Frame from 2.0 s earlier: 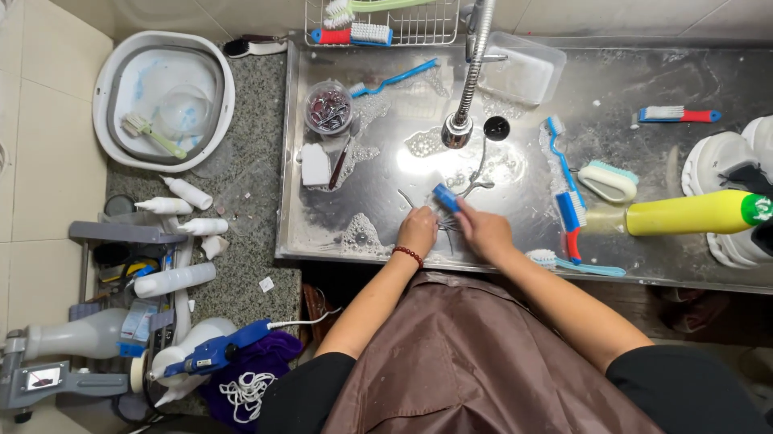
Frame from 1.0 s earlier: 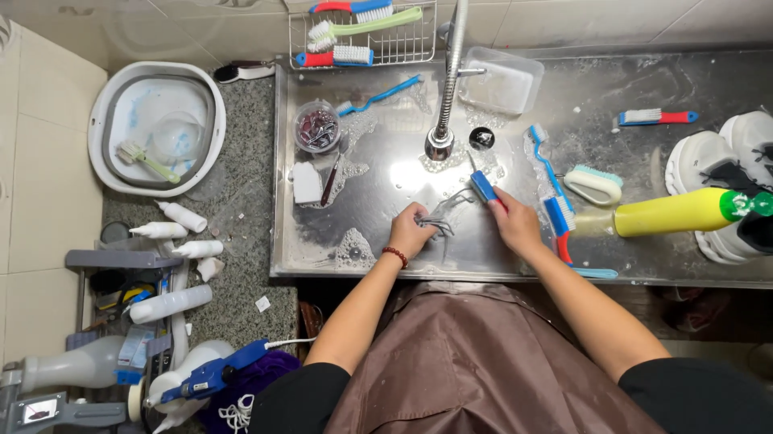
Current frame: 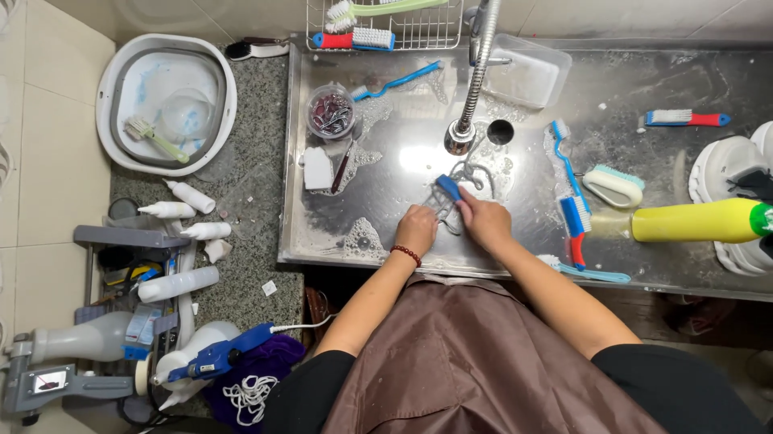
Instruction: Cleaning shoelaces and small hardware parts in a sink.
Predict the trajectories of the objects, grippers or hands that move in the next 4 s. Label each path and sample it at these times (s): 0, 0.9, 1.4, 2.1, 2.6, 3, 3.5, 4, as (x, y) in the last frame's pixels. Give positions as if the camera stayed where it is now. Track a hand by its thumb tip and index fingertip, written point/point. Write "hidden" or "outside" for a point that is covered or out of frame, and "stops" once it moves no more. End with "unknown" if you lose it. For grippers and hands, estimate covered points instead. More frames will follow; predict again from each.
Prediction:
red and blue scrub brush: (453, 192) (491, 194) (510, 182) stops
gray shoelaces: (454, 198) (444, 196) (455, 189) (444, 182) (448, 182) (449, 177) (453, 193) (447, 192)
left hand: (436, 220)/(435, 218) (430, 205)/(431, 201) (453, 187)/(462, 183) (454, 186)/(451, 184) (444, 169)/(450, 169) (454, 175)/(460, 167) (452, 179)/(444, 182) (430, 175)/(458, 178)
right hand: (458, 205)/(458, 191) (491, 208)/(496, 192) (466, 167)/(450, 172) (451, 175)/(442, 171) (458, 182)/(450, 176) (467, 165)/(450, 163) (465, 172)/(444, 177) (455, 169)/(448, 174)

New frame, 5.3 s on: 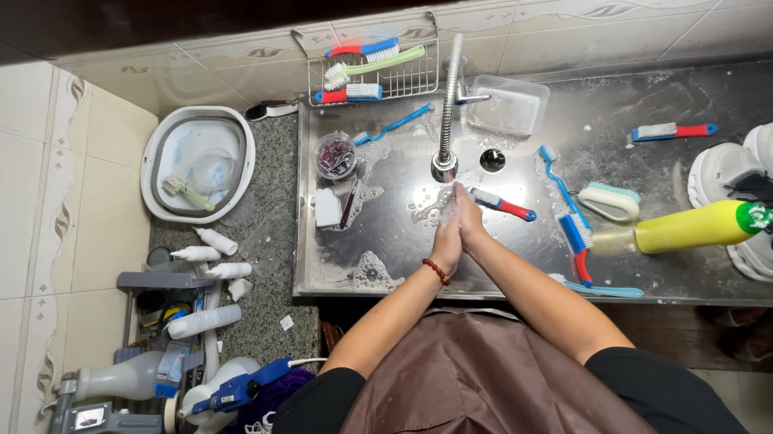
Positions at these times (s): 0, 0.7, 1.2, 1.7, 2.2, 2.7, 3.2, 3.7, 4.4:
gray shoelaces: (452, 215) (445, 213) (446, 206) (441, 216) (442, 202) (455, 201) (429, 216) (425, 219) (366, 205)
left hand: (448, 205)/(457, 201) (437, 195)/(445, 199) (441, 215)/(444, 195) (436, 208)/(429, 192) (433, 195)/(449, 193) (456, 207)/(462, 204) (424, 197)/(427, 198) (413, 194)/(415, 194) (340, 179)/(348, 197)
right hand: (455, 189)/(440, 196) (454, 194)/(437, 200) (450, 194)/(449, 200) (441, 203)/(439, 200) (445, 196)/(437, 190) (465, 181)/(448, 182) (470, 184)/(466, 188) (436, 220)/(442, 227) (459, 213)/(460, 213)

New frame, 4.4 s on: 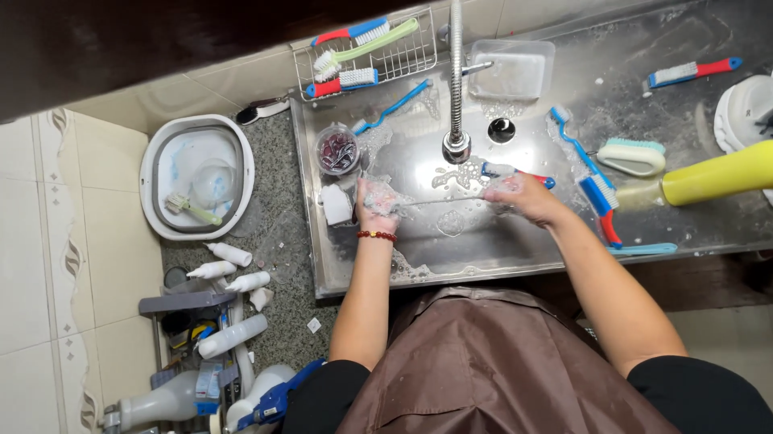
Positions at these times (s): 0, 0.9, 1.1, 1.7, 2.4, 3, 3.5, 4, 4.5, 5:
gray shoelaces: (389, 201) (397, 198) (434, 202) (457, 200) (474, 198) (467, 194) (469, 204) (474, 193) (489, 207) (470, 199)
left hand: (358, 177)/(368, 195) (379, 180)/(381, 188) (424, 193)/(418, 176) (440, 202)/(433, 199) (470, 196)/(470, 199) (433, 151)/(440, 155) (344, 145)/(347, 141) (310, 136)/(310, 138) (473, 211)/(461, 182) (430, 197)/(425, 194)
right hand: (488, 198)/(487, 198) (525, 181)/(528, 191) (508, 200)/(514, 188) (513, 174)/(508, 170) (502, 187)/(494, 182) (462, 200)/(468, 211) (488, 203)/(490, 216) (527, 202)/(532, 203) (494, 203)/(485, 198) (495, 205)/(494, 203)

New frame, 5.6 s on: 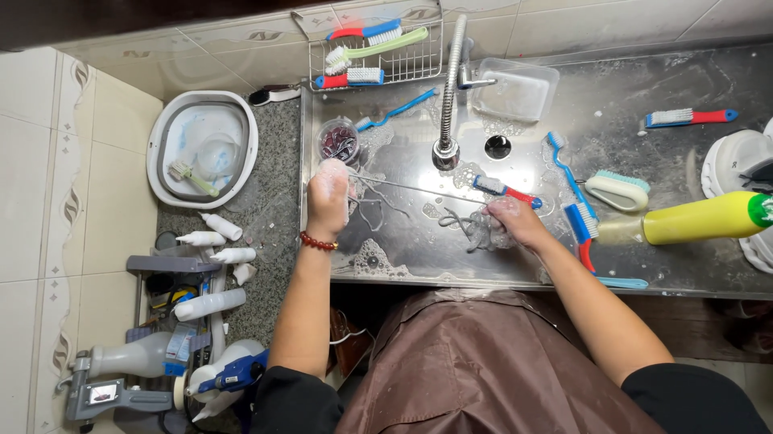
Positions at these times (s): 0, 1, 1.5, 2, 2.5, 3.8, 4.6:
gray shoelaces: (429, 205) (427, 217) (457, 203) (420, 211) (422, 214) (405, 207) (391, 211)
left hand: (347, 177)/(354, 176) (466, 234)/(464, 214) (454, 196)/(449, 201) (346, 178)/(348, 187) (395, 226)/(393, 225) (315, 151)/(337, 151) (268, 170)/(279, 176)
right hand: (489, 207)/(487, 215) (485, 212)/(481, 202) (492, 199)/(486, 192) (493, 200)/(495, 204) (483, 190)/(475, 187) (446, 199)/(448, 209) (493, 203)/(489, 207)

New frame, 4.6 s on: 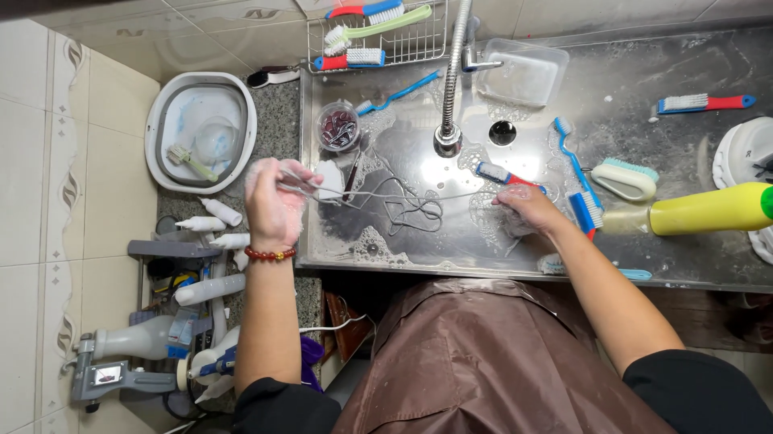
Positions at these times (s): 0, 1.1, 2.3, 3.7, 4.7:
gray shoelaces: (396, 204) (407, 209) (438, 172) (448, 163) (480, 160)
left hand: (272, 161)/(284, 167) (357, 200)/(358, 206) (431, 174)/(443, 168) (432, 129)/(441, 140) (479, 133)/(480, 134)
right hand: (500, 197)/(496, 200) (480, 190)/(478, 196) (443, 176)/(434, 184) (462, 132)/(436, 145) (488, 127)/(464, 137)

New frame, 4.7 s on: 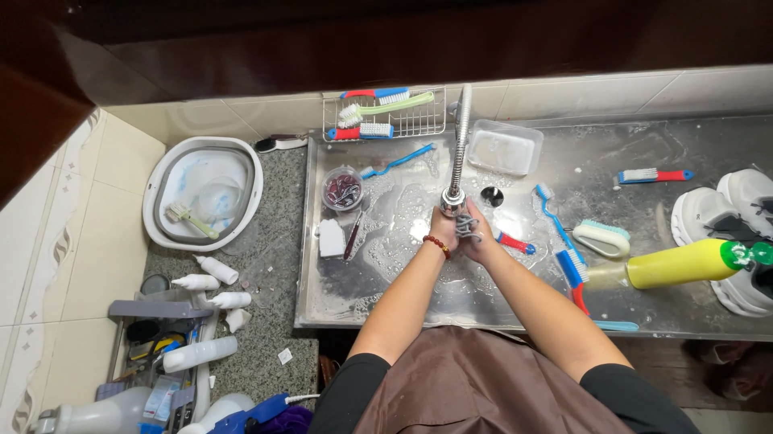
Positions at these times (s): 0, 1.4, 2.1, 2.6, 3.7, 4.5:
gray shoelaces: (464, 224) (449, 226) (433, 213) (453, 222) (444, 221) (459, 225)
left hand: (462, 201)/(463, 202) (449, 222)/(440, 214) (415, 194)/(435, 188) (450, 204)/(454, 208) (436, 204)/(458, 204) (443, 195)/(453, 200)
right hand: (470, 197)/(450, 204) (450, 204)/(441, 206) (427, 207)/(430, 204) (457, 192)/(457, 190) (445, 207)/(451, 214) (480, 204)/(454, 200)

